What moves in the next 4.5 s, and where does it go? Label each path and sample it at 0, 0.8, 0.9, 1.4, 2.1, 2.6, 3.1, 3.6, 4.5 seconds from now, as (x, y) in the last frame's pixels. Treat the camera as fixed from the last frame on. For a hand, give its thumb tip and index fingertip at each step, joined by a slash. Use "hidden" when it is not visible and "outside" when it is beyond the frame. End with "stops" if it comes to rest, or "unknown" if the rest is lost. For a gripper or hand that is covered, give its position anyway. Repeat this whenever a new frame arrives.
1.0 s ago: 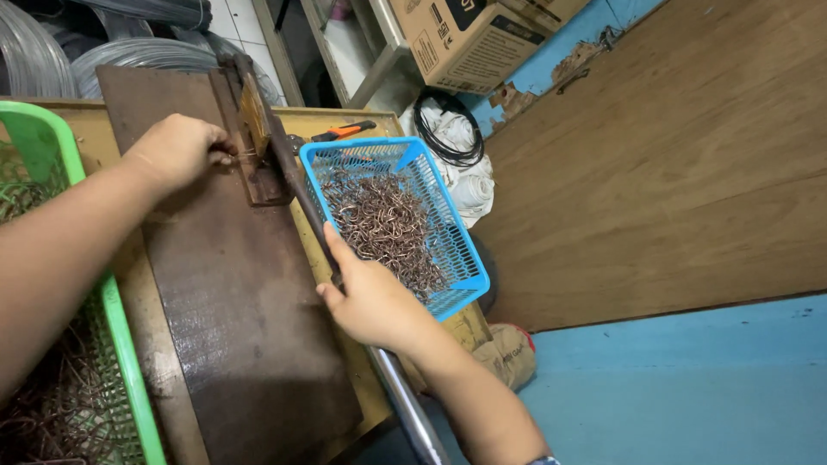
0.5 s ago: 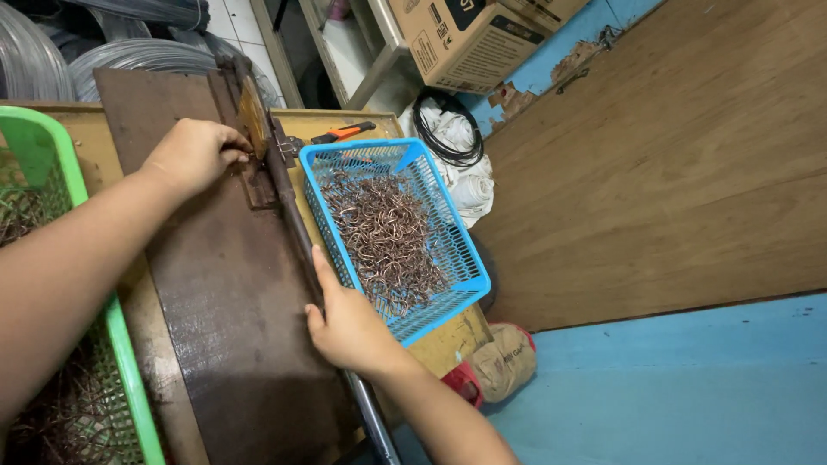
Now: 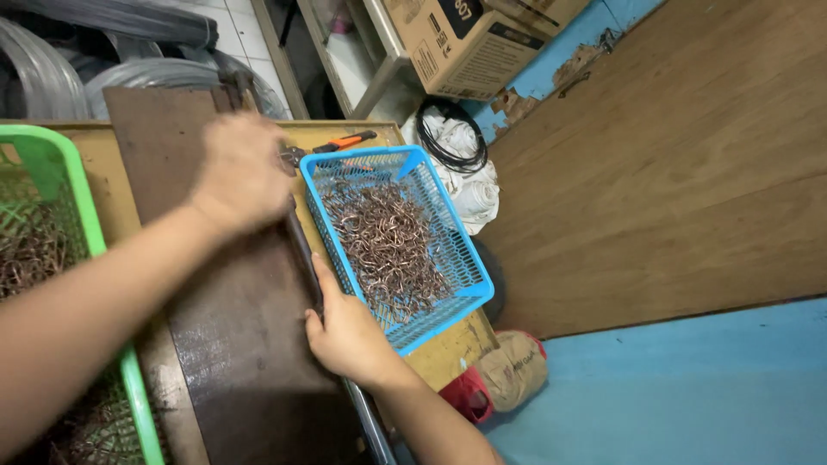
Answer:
left hand: (292, 166)/(286, 147) (240, 182)/(229, 166) (233, 171)/(240, 165) (239, 166)/(243, 162) (373, 260)/(380, 216) (379, 255)/(379, 220) (376, 261)/(377, 224) (370, 265)/(376, 228) (288, 191)/(277, 172)
right hand: (309, 313)/(316, 253) (305, 311)/(318, 269) (302, 313)/(317, 269) (302, 312)/(318, 268) (311, 309)/(317, 290) (299, 307)/(318, 285) (314, 311)/(320, 298) (317, 307)/(326, 305) (303, 317)/(319, 266)

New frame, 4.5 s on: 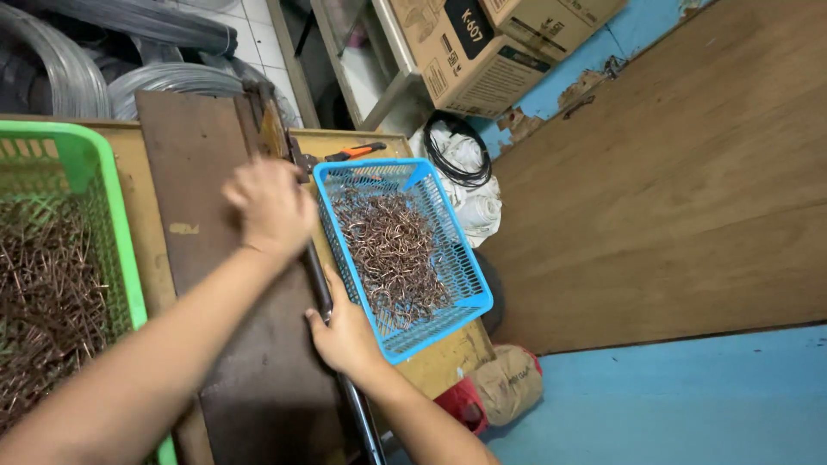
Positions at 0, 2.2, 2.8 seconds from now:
left hand: (302, 194)/(293, 176) (53, 364)/outside (77, 434)/(14, 334)

